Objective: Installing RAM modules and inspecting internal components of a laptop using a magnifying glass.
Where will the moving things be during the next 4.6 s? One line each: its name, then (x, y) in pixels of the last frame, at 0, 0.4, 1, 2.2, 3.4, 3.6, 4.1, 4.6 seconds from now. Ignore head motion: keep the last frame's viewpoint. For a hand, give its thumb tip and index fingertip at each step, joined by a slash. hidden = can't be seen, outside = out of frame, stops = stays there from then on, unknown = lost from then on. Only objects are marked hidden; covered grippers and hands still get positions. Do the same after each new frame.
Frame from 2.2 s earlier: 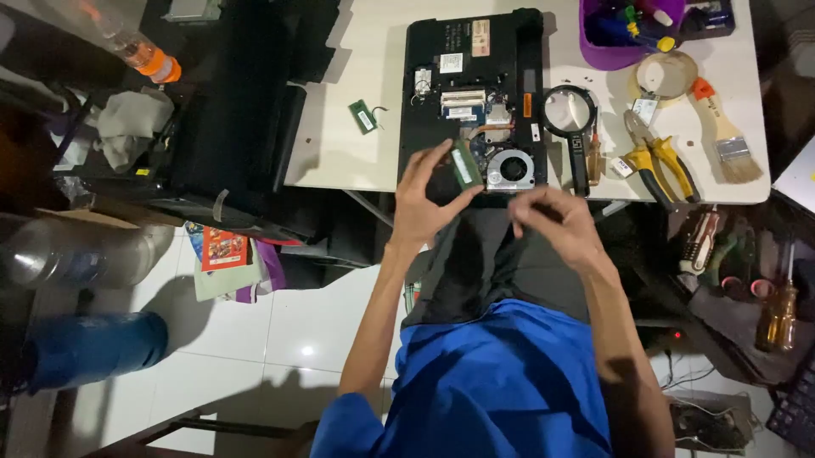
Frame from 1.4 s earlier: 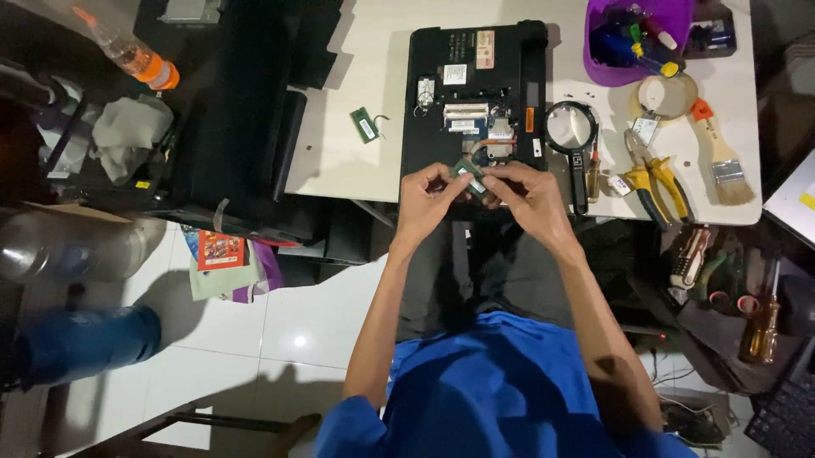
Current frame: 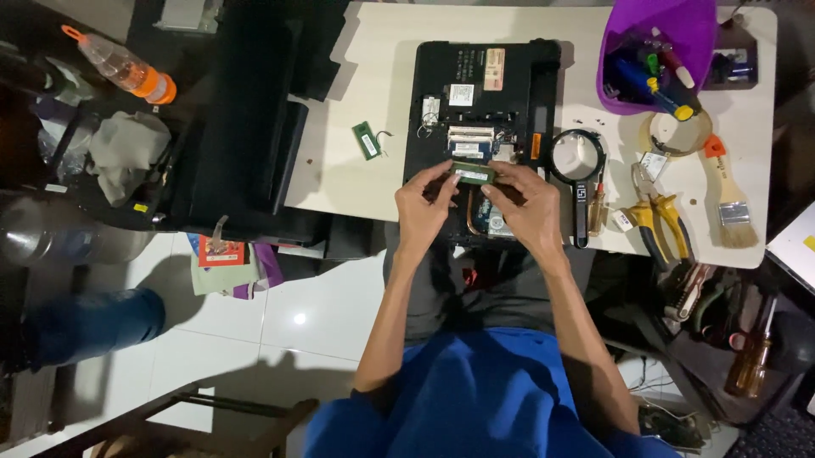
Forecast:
green RAM module: (472, 173) (474, 171) (480, 170) (464, 130) (465, 141) stops
left hand: (456, 177)/(452, 162) (466, 184)/(456, 155) (475, 188)/(463, 165) (440, 131)/(444, 122) (449, 148)/(443, 142) stops
right hand: (485, 185)/(493, 160) (489, 180)/(499, 146) (488, 181)/(498, 150) (480, 136)/(480, 126) (482, 147)/(482, 145) stops

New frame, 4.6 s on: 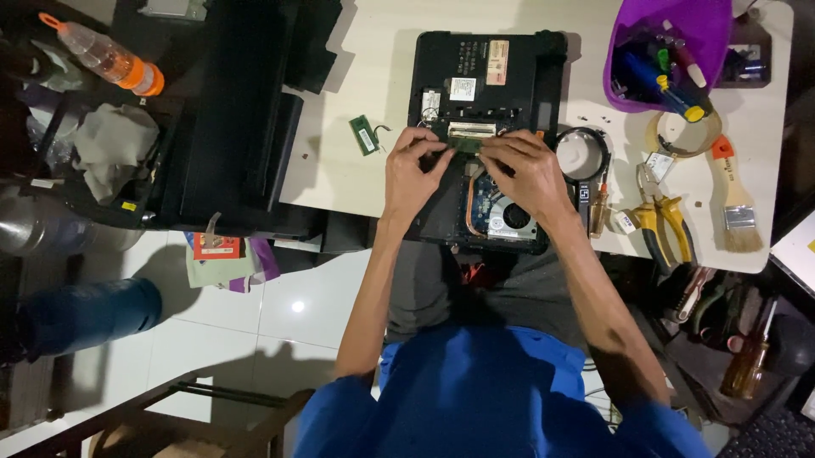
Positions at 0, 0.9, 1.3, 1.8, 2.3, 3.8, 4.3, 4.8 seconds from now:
left hand: (451, 150)/(446, 146) (453, 151)/(445, 147) (453, 152)/(446, 148) (455, 151)/(446, 147) (454, 151)/(447, 148) (450, 148)/(447, 145) (455, 143)/(449, 111) (450, 145)/(449, 108)
right hand: (482, 154)/(478, 147) (483, 152)/(495, 119) (483, 153)/(498, 117) (487, 151)/(494, 130) (490, 152)/(490, 147) (487, 153)/(488, 151) (492, 148)/(498, 132) (491, 148)/(496, 114)

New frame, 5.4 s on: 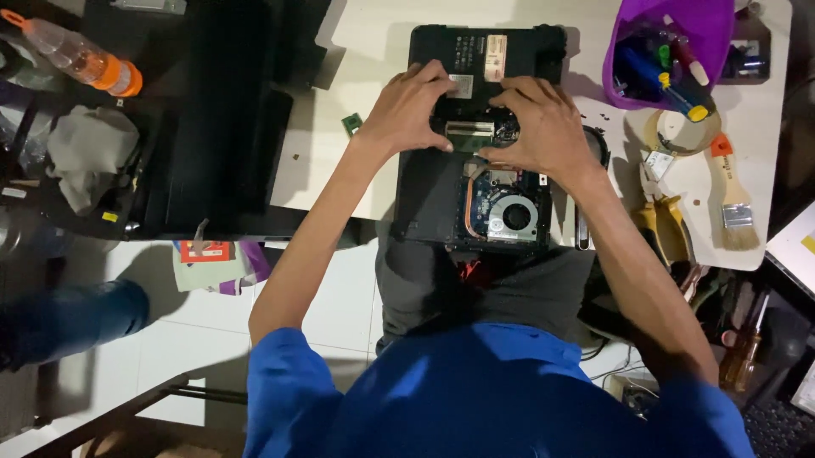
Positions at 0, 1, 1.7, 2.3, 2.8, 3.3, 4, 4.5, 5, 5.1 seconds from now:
green RAM module: (353, 125) (353, 125) (364, 135) (386, 138) (474, 140) (472, 124) (475, 131) stops
left hand: (441, 147)/(450, 89) (431, 127)/(449, 82) (377, 160)/(361, 111) (405, 163)/(374, 113) (492, 176)/(480, 118) (455, 133)/(460, 119) (456, 138)/(463, 130) (457, 143)/(461, 134) (463, 144)/(462, 139) (465, 144)/(462, 137)
right hand: (488, 152)/(497, 103) (493, 153)/(498, 101) (496, 167)/(503, 139) (500, 177)/(500, 160) (507, 161)/(490, 150) (495, 136)/(488, 130) (496, 141)/(494, 137) (493, 144)/(499, 145) (488, 149)/(495, 142) (493, 148)/(492, 139)

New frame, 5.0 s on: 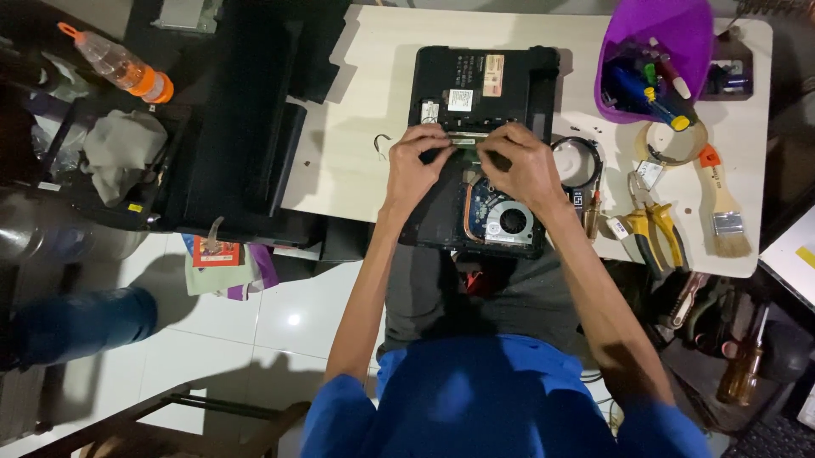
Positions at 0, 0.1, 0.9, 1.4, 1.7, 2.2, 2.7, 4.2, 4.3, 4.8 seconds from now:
black laptop with open underside: (481, 148) (481, 148) (481, 148) (481, 148) (481, 148) (481, 148) (473, 156) (463, 156) (461, 156) (458, 172)
short curved black wire: (379, 136) (379, 136) (379, 136) (379, 136) (379, 136) (379, 136) (379, 136) (363, 139) (359, 138) (406, 101)
left hand: (452, 147)/(451, 142) (453, 146)/(450, 139) (442, 140)/(442, 106) (435, 139)/(435, 111) (431, 122)/(435, 105) (431, 156)/(425, 132) (429, 252)/(390, 251) (447, 233)/(404, 248) (444, 238)/(402, 250) (418, 253)/(393, 235)
right hand: (475, 153)/(480, 146) (479, 152)/(478, 144) (475, 145)/(482, 122) (481, 151)/(487, 127) (490, 148)/(492, 129) (491, 171)/(489, 145) (556, 235)/(555, 225) (360, 128)/(364, 132) (356, 128)/(358, 128) (429, 60)/(429, 68)

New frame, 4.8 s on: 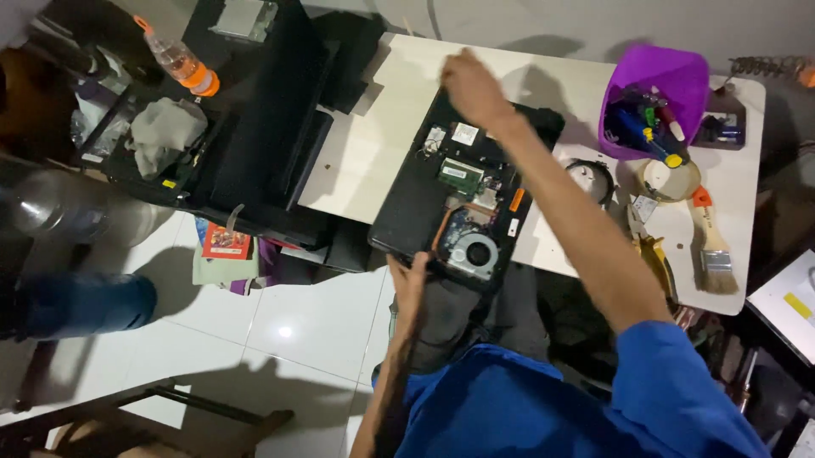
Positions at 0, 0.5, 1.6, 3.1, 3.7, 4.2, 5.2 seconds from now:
black laptop with open underside: (466, 186) (423, 200) (439, 166) stops
short curved black wire: (423, 118) (480, 81) (510, 158) (517, 164) (520, 175) (519, 174) (526, 198)
left hand: (423, 256)/(400, 240) (338, 220)/(332, 190) (414, 84)/(434, 75) (485, 187)/(483, 171) (478, 166)/(476, 170) (460, 149)/(469, 145) (448, 152)/(463, 144)
right hand: (448, 81)/(447, 89) (469, 107)/(474, 93) (504, 169)/(506, 165) (520, 175)/(519, 173) (516, 177)/(523, 180) (516, 170)/(523, 175) (483, 171)/(485, 167)

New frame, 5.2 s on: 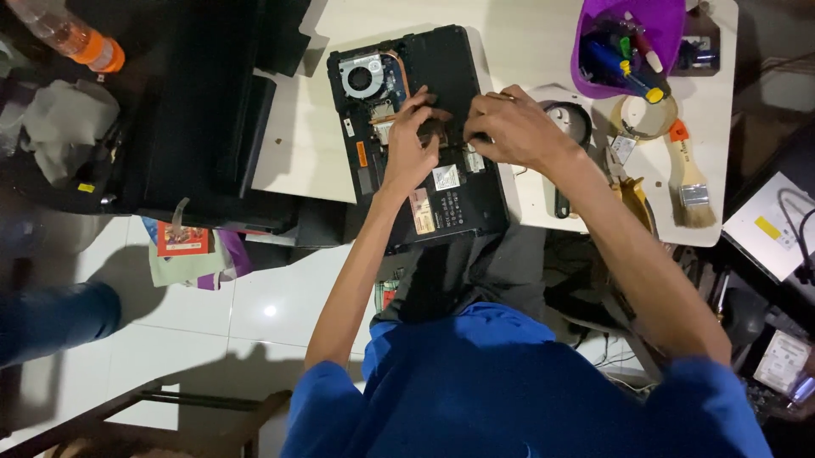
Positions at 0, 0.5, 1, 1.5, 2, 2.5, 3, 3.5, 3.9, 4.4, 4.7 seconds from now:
left hand: (435, 126)/(451, 116) (427, 145)/(445, 123) (434, 134)/(448, 116) (433, 133)/(447, 120) (440, 133)/(445, 120) (441, 134)/(443, 122) (443, 134)/(444, 124) (446, 133)/(443, 116) (481, 155)/(461, 135) (464, 137)/(456, 138) (463, 138)/(458, 136)
right hand: (474, 143)/(475, 139) (477, 142)/(485, 143) (478, 138)/(472, 135) (478, 137)/(473, 133) (473, 137)/(470, 128) (473, 142)/(472, 132) (473, 142)/(471, 131) (465, 138)/(468, 126) (491, 127)/(490, 124) (492, 138)/(491, 133) (490, 142)/(494, 139)

